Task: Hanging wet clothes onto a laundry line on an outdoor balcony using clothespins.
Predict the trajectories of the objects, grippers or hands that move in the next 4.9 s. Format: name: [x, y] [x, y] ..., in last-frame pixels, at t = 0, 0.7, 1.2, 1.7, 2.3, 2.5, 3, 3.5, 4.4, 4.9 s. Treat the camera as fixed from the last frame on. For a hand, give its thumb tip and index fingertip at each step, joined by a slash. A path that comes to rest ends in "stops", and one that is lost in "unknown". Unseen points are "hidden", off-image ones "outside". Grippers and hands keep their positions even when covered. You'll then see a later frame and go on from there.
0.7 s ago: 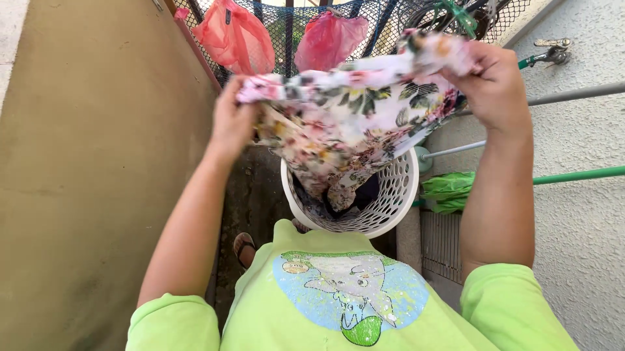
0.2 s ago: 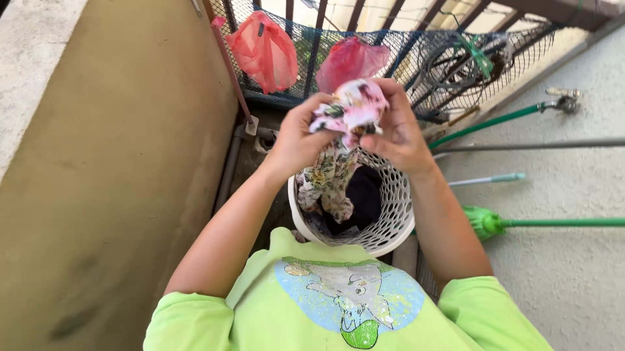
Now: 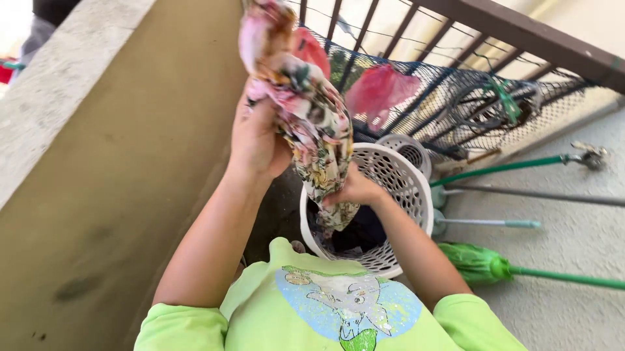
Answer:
floral garment: [308, 122] [90, 347] outside outside outside outside outside outside outside outside
left hand: [281, 99]/[281, 68] outside outside outside outside outside outside outside outside outside
right hand: [324, 205]/[323, 153] [217, 240]/[201, 226] outside outside outside outside outside outside outside [106, 349]/[101, 350]

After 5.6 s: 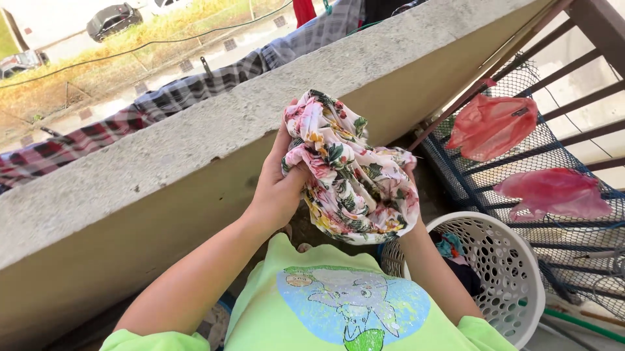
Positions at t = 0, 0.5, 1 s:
floral garment: [350, 174] [356, 90] [380, 0]
left hand: [312, 162]/[295, 110] [312, 38]/outside outside
right hand: [412, 158]/[373, 153] [438, 93]/[415, 81] outside

